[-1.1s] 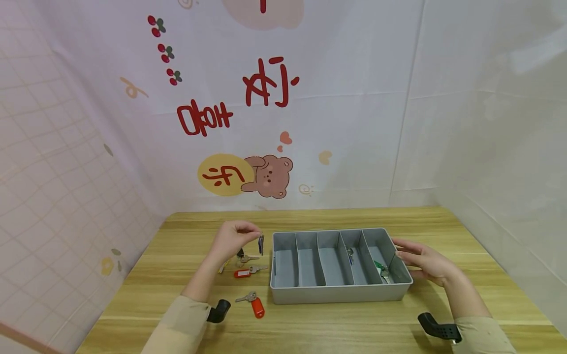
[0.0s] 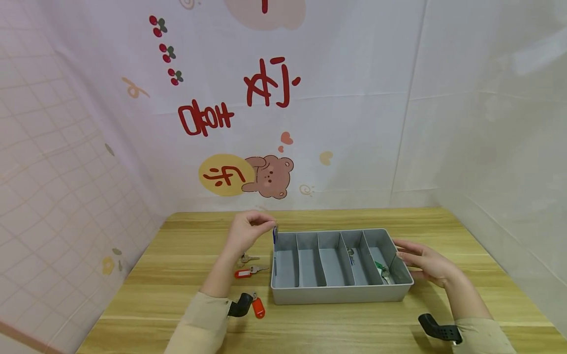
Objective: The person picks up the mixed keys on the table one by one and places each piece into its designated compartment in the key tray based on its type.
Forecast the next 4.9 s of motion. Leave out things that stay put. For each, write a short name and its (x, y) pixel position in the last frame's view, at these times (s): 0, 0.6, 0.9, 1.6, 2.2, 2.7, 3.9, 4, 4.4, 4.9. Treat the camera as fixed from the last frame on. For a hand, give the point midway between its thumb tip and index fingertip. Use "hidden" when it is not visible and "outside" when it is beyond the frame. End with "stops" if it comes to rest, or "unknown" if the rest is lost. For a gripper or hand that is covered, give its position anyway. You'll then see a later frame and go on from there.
key with blue tag: (275, 235) (291, 240) (304, 241) (328, 243) (344, 244) (355, 245) (361, 259) (359, 260) (362, 263) (362, 273)
left hand: (275, 224) (294, 228) (306, 229) (331, 232) (349, 233) (362, 234) (368, 250) (367, 252) (367, 254) (365, 249)

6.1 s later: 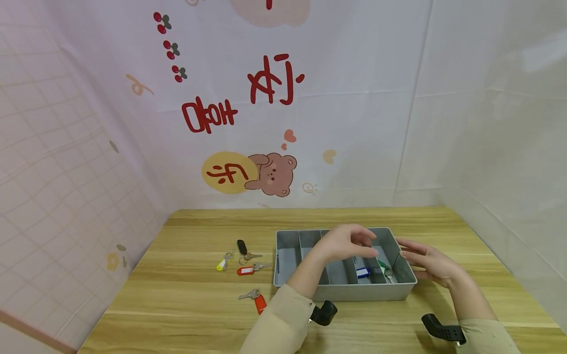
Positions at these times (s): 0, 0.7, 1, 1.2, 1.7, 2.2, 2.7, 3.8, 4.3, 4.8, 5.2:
left hand: (379, 247) (380, 243) (375, 244) (373, 245) (358, 244) (337, 239) (320, 239) (278, 241) (267, 256) (264, 273) (263, 284)

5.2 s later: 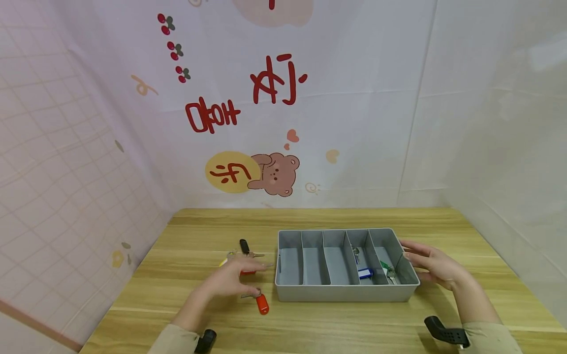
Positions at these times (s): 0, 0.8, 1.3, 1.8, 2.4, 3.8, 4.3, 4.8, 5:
key with red tag: (260, 302) (260, 302) (262, 302) (260, 304) (258, 303) (256, 270) (259, 264) (262, 260) (265, 258)
left hand: (264, 283) (258, 294) (258, 298) (257, 298) (257, 294) (254, 264) (255, 254) (259, 250) (262, 250)

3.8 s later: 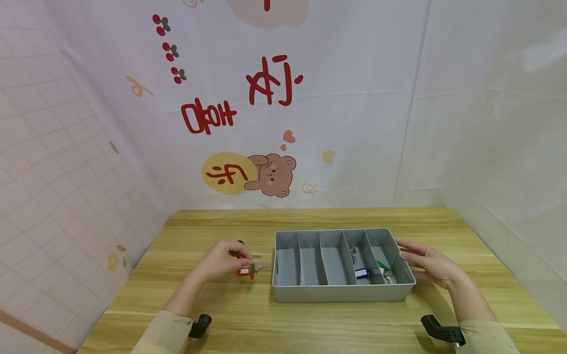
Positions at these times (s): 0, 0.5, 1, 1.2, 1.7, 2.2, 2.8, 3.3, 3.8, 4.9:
key with red tag: (252, 270) (254, 263) (258, 260) (261, 259) (268, 258) (278, 258) (294, 254) (308, 253) (318, 249) (333, 240)
left hand: (251, 265) (251, 255) (255, 251) (258, 251) (267, 249) (277, 248) (294, 245) (308, 243) (319, 240) (336, 230)

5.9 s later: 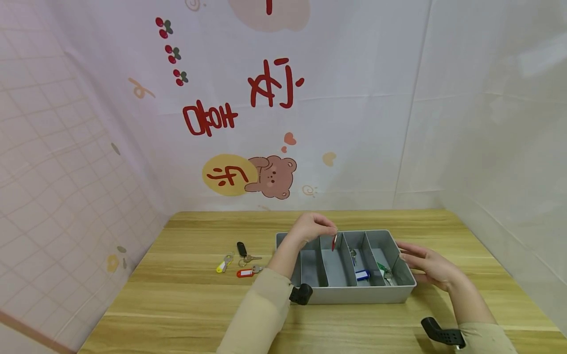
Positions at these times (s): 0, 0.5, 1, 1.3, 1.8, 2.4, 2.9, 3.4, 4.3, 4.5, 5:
key with red tag: (334, 242) (333, 247) (334, 264) stops
left hand: (338, 232) (336, 238) (336, 237) (334, 235) (336, 235) (340, 235) (341, 235) (331, 235) (306, 237) (300, 237) (285, 240)

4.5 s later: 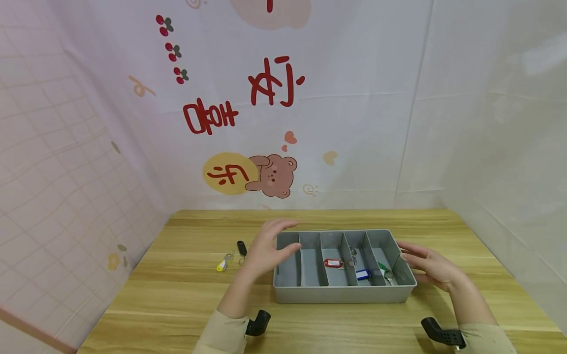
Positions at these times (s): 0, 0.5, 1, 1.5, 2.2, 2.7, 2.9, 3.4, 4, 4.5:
left hand: (300, 236) (286, 239) (274, 244) (267, 251) (259, 265) (256, 270) (256, 269) (256, 271) stops

